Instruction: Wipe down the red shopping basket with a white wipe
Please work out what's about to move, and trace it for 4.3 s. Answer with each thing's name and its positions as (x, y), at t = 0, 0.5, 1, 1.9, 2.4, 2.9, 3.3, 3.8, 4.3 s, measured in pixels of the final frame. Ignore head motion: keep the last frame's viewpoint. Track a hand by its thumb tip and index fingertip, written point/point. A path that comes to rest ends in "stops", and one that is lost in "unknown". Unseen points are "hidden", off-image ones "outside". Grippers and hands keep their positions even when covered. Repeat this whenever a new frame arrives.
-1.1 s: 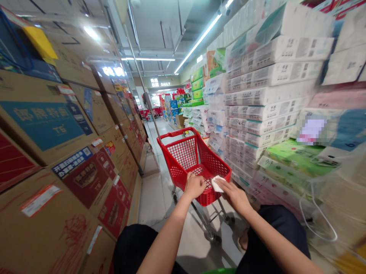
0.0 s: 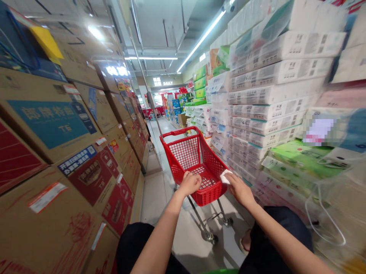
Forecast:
white wipe: (226, 177) (217, 180) (215, 179) (212, 174) (205, 184) (204, 177) (201, 179) (208, 174) (209, 172)
left hand: (199, 181)/(200, 184) (211, 188)/(210, 187) (203, 191)/(203, 189) (204, 190)/(201, 192) (195, 189)/(192, 194) (192, 194)/(188, 198) (204, 194)/(199, 196) (202, 193)/(198, 197) (197, 194)/(191, 198)
right hand: (231, 186)/(222, 175) (224, 186)/(213, 177) (223, 182)/(210, 177) (218, 178)/(210, 172) (210, 191)/(203, 185) (207, 179)/(202, 176) (204, 181)/(200, 177) (209, 180)/(205, 173) (211, 177)/(206, 170)

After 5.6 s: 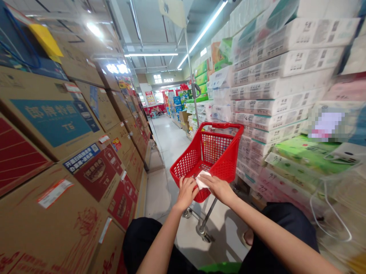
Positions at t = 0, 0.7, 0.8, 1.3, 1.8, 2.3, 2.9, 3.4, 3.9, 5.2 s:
white wipe: (202, 180) (201, 179) (206, 173) (203, 176) (210, 167) (210, 165) (220, 157) (222, 156) (228, 151) (199, 175)
left hand: (198, 187)/(200, 186) (197, 185)/(196, 188) (198, 184)/(196, 188) (198, 185)/(194, 189) (196, 183)/(192, 186) (194, 179)/(192, 179) (193, 178)/(190, 179) (191, 179)/(188, 180) (191, 179)/(188, 181) (192, 183)/(191, 182)
right hand: (210, 186)/(199, 178) (209, 184)/(198, 176) (213, 178)/(203, 171) (208, 181)/(199, 174) (215, 174)/(207, 165) (218, 172)/(207, 162) (226, 164)/(216, 155) (228, 162)/(219, 153) (234, 159)/(225, 149) (208, 182)/(198, 172)

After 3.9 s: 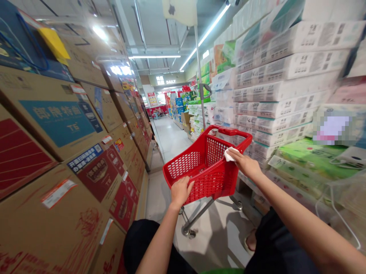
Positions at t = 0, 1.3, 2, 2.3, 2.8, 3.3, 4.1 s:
small red shopping cart: (205, 165) (206, 166) (205, 166) (205, 166) (202, 168) (198, 170) (199, 171)
white wipe: (230, 154) (201, 177) (212, 171) (215, 168) (224, 158) (218, 164) (222, 160)
left hand: (192, 182)/(190, 183) (193, 185)/(192, 184) (197, 184)/(194, 185) (199, 181)/(197, 177) (200, 181)/(199, 177) (204, 182)/(205, 169) (207, 184)/(206, 170)
right hand: (236, 161)/(227, 152) (210, 184)/(199, 174) (220, 180)/(209, 169) (223, 177)/(212, 166) (232, 167)/(222, 156) (226, 172)/(216, 161) (228, 169)/(219, 158)

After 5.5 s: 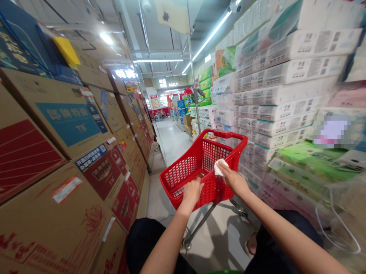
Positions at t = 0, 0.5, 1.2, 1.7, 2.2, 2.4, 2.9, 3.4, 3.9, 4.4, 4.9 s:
white wipe: (220, 167) (218, 163) (212, 169) (209, 177) (214, 180) (217, 183) (224, 184) (233, 177) (226, 182) (229, 184) (238, 181)
left hand: (203, 184)/(199, 181) (194, 188)/(196, 181) (201, 198)/(197, 188) (204, 197)/(197, 191) (203, 195)/(196, 192) (207, 195)/(201, 191) (206, 190)/(202, 190) (209, 191)/(207, 189) (216, 193)/(213, 186) (219, 189)/(214, 182) (210, 179)/(208, 176)
right hand: (226, 176)/(218, 164) (225, 170)/(216, 160) (220, 176)/(210, 166) (217, 184)/(205, 174) (221, 188)/(210, 177) (225, 194)/(212, 181) (228, 196)/(218, 179) (238, 189)/(230, 173) (231, 191)/(222, 178) (234, 196)/(225, 179) (245, 193)/(236, 176)

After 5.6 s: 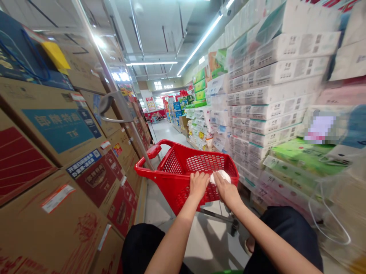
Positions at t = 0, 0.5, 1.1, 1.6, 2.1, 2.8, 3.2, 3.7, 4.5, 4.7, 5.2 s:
small red shopping cart: (189, 174) (190, 173) (190, 174) (191, 174) (191, 174) (193, 174) (194, 175) (195, 174) stops
white wipe: (220, 177) (234, 175) (235, 173) (210, 177) (212, 176) (202, 175) (219, 173) (211, 173) (197, 178) (197, 178) (210, 176)
left hand: (209, 179)/(208, 179) (201, 176)/(200, 175) (204, 179)/(202, 173) (200, 177)/(201, 170) (202, 176)/(202, 169) (193, 174)/(194, 170) (198, 178)/(194, 169) (191, 177)/(191, 172) (186, 176)/(188, 165) (187, 175)/(189, 165) (199, 179)/(200, 172)
right hand: (223, 186)/(213, 173) (238, 185)/(231, 170) (237, 183)/(228, 170) (214, 185)/(204, 172) (218, 186)/(207, 172) (205, 185)/(195, 172) (222, 184)/(213, 169) (216, 181)/(207, 169) (197, 181)/(191, 171) (196, 183)/(188, 172) (212, 184)/(204, 170)

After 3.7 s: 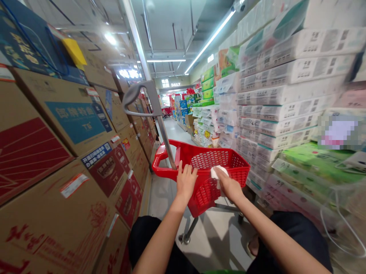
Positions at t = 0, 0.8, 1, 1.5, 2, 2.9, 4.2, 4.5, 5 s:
white wipe: (218, 173) (204, 177) (203, 176) (217, 175) (228, 175) (224, 178) (238, 183) (233, 184) (231, 178)
left hand: (197, 174)/(198, 170) (193, 173)/(195, 163) (193, 172)/(196, 163) (205, 177)/(207, 171) (208, 181)/(206, 173) (205, 180)/(206, 175) (215, 182)/(213, 182) (218, 180)/(216, 181) (210, 183)/(213, 188)
right hand: (222, 181)/(214, 168) (204, 179)/(198, 169) (203, 181)/(195, 169) (219, 183)/(210, 169) (230, 186)/(222, 170) (228, 189)/(219, 173) (242, 188)/(232, 181) (234, 194)/(227, 179) (235, 186)/(226, 176)

